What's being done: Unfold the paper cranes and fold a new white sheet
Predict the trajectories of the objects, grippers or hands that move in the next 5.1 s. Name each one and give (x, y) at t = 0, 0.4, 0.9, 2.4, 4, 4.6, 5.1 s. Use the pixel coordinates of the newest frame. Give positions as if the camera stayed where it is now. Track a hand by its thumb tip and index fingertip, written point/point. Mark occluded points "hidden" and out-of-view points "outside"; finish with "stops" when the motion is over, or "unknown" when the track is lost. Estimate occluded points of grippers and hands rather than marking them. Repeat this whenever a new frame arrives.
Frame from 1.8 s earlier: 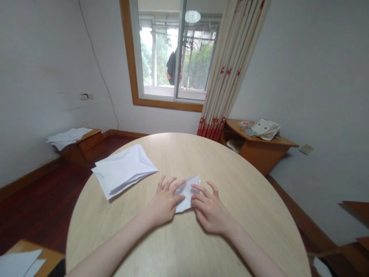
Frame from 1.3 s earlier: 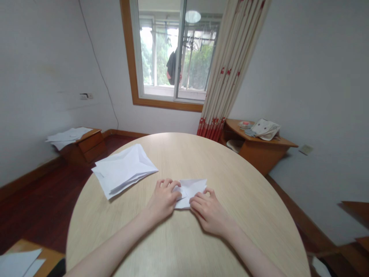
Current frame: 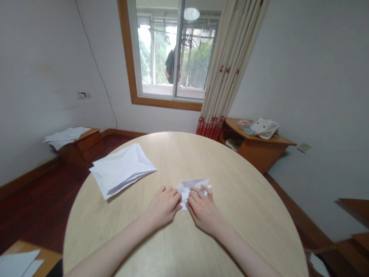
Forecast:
left hand: (181, 206)/(179, 204) (175, 205)/(178, 204) (176, 206)/(183, 204) (183, 203)/(177, 205) (180, 202)/(188, 202) (174, 201)/(179, 204) (178, 206)/(179, 210)
right hand: (188, 204)/(188, 205) (188, 202)/(188, 203) (189, 200)/(187, 193) (195, 193)/(196, 177) (198, 201)/(189, 202) (201, 197)/(196, 200) (196, 196)/(194, 199)

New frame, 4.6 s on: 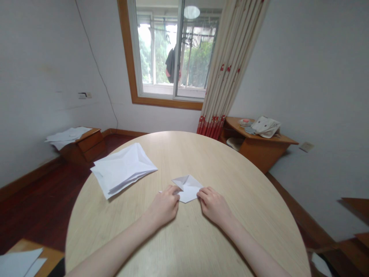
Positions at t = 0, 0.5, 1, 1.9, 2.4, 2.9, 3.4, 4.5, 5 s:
white folded origami paper: (187, 189) (188, 189) (188, 191) (186, 205) (185, 210) (185, 209) (186, 208) (188, 210) (187, 199)
left hand: (175, 201)/(180, 203) (179, 205)/(180, 209) (180, 209)/(181, 213) (180, 198)/(179, 188) (180, 199)/(177, 195) (178, 197)/(177, 200) (176, 197)/(180, 200) (186, 226)/(188, 205) (184, 209)/(186, 199)
right hand: (203, 196)/(197, 200) (197, 195)/(195, 199) (196, 192)/(195, 179) (196, 196)/(188, 190) (191, 196)/(189, 192) (191, 197)/(190, 197) (195, 196)/(193, 199) (190, 230)/(186, 201) (190, 207)/(185, 197)

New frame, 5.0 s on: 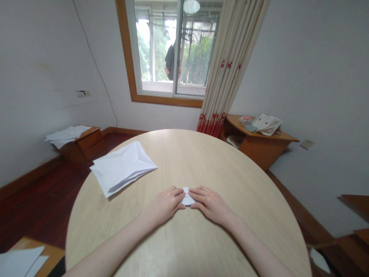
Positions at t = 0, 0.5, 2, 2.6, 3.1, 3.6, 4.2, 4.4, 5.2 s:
left hand: (184, 207)/(187, 197) (182, 201)/(185, 192) (184, 197)/(182, 198) (184, 196)/(182, 198) (184, 197)/(183, 198) (181, 200)/(183, 199) (182, 200)/(184, 199) (184, 199)/(189, 200) (188, 202)/(185, 200)
right hand: (191, 205)/(185, 195) (190, 202)/(185, 188) (191, 196)/(192, 198) (192, 195)/(192, 200) (190, 196)/(191, 199) (193, 197)/(191, 198) (192, 197)/(184, 190) (192, 197)/(184, 189) (192, 201)/(186, 193)

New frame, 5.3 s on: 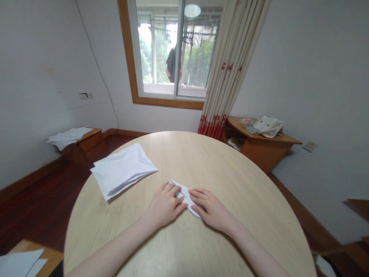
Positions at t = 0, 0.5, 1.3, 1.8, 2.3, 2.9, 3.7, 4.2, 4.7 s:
left hand: (187, 204)/(184, 202) (189, 207)/(183, 197) (181, 202)/(184, 198) (180, 200)/(185, 200) (179, 202)/(187, 205) (186, 206)/(188, 206) (184, 201)/(190, 200) (183, 205)/(189, 198) (184, 207)/(191, 205)
right hand: (192, 206)/(186, 197) (193, 207)/(184, 204) (195, 208)/(185, 209) (193, 206)/(185, 204) (190, 204)/(190, 208) (193, 203)/(192, 207) (195, 201)/(191, 200) (199, 204)/(192, 200) (195, 203)/(188, 204)

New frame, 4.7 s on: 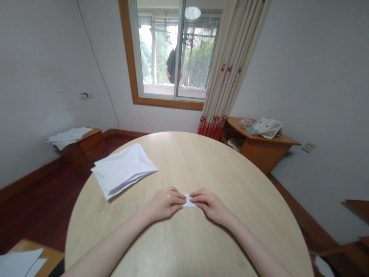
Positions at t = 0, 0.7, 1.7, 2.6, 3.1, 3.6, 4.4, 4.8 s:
left hand: (184, 206)/(190, 204) (184, 200)/(188, 203) (183, 199)/(184, 202) (183, 202)/(182, 200) (182, 198)/(185, 198) (184, 203)/(183, 204) stops

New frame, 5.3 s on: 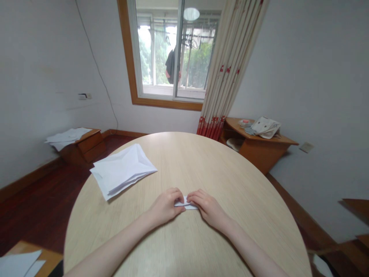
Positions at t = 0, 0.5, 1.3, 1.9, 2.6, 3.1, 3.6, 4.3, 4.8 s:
white folded origami paper: (187, 204) (187, 205) (185, 199) (183, 196) (184, 199) (187, 206) (186, 208) stops
left hand: (184, 208)/(184, 206) (184, 212)/(184, 199) (182, 203)/(182, 197) (181, 202)/(181, 191) (180, 198)/(182, 188) (178, 197)/(181, 191) (179, 196)/(183, 200) (180, 208)/(184, 200) (183, 206)/(184, 203)
right hand: (194, 201)/(186, 205) (193, 200)/(190, 202) (191, 201)/(183, 197) (189, 202)/(183, 190) (190, 205)/(181, 194) (194, 209)/(182, 204) (193, 209)/(181, 202) (191, 207)/(180, 201) (191, 205)/(184, 207)

